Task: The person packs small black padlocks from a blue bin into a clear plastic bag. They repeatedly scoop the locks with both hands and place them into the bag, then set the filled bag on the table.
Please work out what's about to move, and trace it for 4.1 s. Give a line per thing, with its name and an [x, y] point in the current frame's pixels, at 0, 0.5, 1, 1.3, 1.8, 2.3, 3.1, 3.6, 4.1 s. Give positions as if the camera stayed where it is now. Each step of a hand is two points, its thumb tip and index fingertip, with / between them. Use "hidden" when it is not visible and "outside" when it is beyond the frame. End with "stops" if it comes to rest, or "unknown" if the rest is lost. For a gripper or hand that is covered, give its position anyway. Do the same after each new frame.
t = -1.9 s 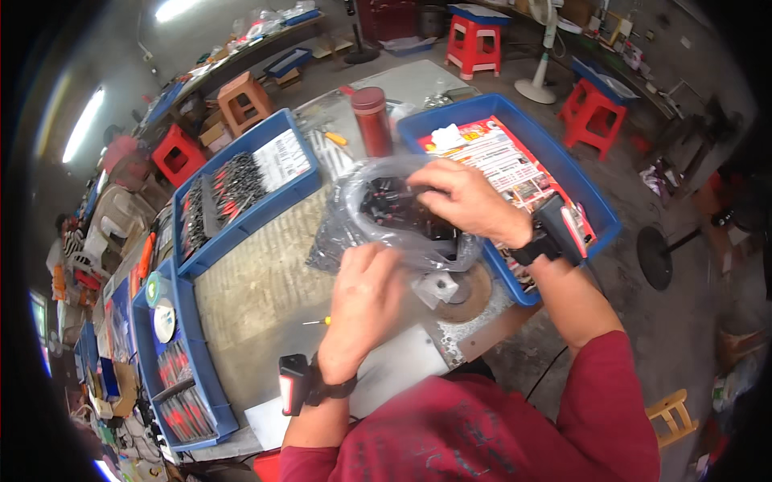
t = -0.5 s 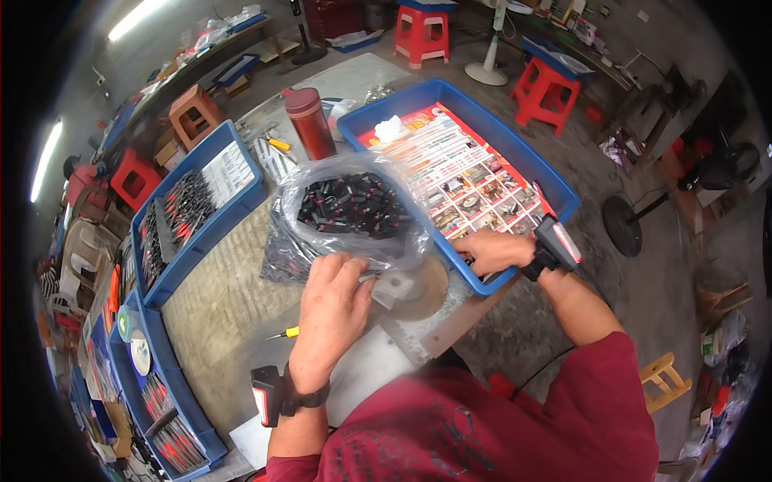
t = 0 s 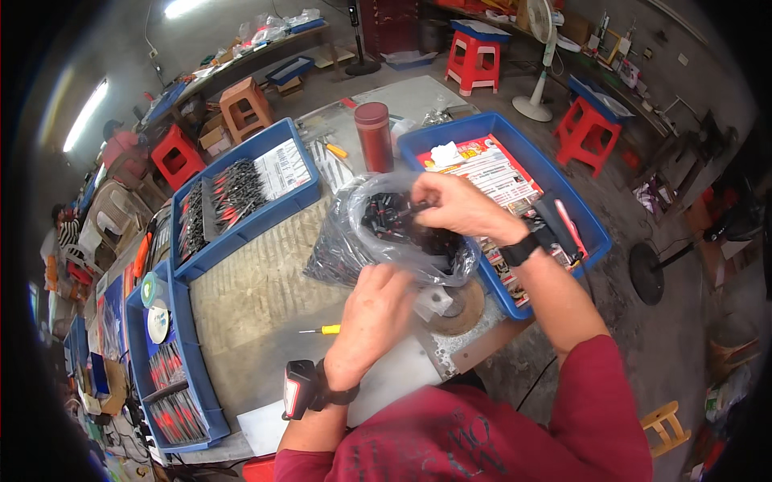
clear plastic bag of small black locks: [396, 233] [399, 232] [402, 231] [402, 231] [402, 231] [402, 231] [402, 231] [404, 229] [386, 203]
left hand: [408, 297]/[411, 279] [421, 302]/[424, 283] [506, 329]/[519, 306] [496, 332]/[515, 308] [486, 338]/[510, 313] [490, 335]/[508, 312] [455, 312]/[472, 293] [364, 234]/[334, 209] [327, 215]/[327, 197]
right hand: [420, 219]/[418, 204] [542, 220]/[541, 218] [572, 259]/[571, 254] [561, 274]/[564, 263] [543, 258]/[549, 257] [466, 218]/[466, 217] [472, 199]/[474, 188] [453, 221]/[463, 216] [432, 135]/[431, 144]

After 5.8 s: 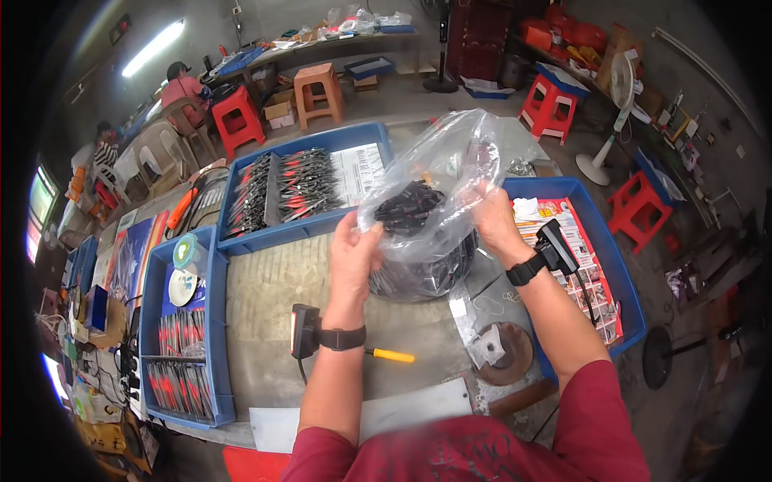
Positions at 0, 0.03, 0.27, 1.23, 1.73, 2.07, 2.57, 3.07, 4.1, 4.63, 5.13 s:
clear plastic bag of small black locks: [427, 217] [427, 218] [424, 212] [419, 215] [417, 214] [412, 220] stops
left hand: [377, 228]/[368, 211] [380, 230]/[371, 213] [374, 212]/[372, 194] [373, 207]/[355, 185] [416, 242]/[392, 210] [404, 239]/[383, 204] [377, 276]/[355, 234] [365, 399]/[360, 381] outside outside outside
right hand: [457, 191]/[451, 190] [460, 192]/[454, 192] [462, 175]/[457, 179] [456, 199]/[452, 202] [435, 225]/[436, 212] [447, 220]/[447, 209] [517, 299]/[506, 293] [502, 373]/[496, 374] [445, 405]/[447, 404] stops

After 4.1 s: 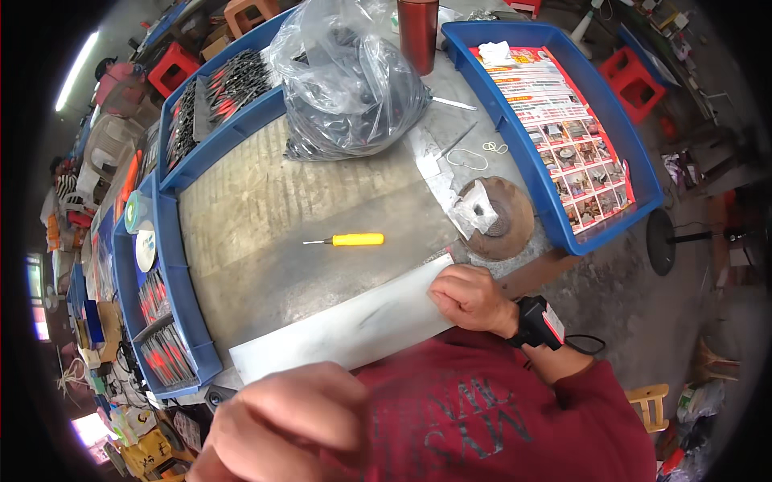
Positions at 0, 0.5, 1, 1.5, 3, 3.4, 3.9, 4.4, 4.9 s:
right hand: [435, 295]/[438, 294] [435, 296]/[437, 295] [432, 294]/[435, 294] [432, 292]/[436, 294] [442, 289]/[444, 288] [450, 282]/[448, 285] stops

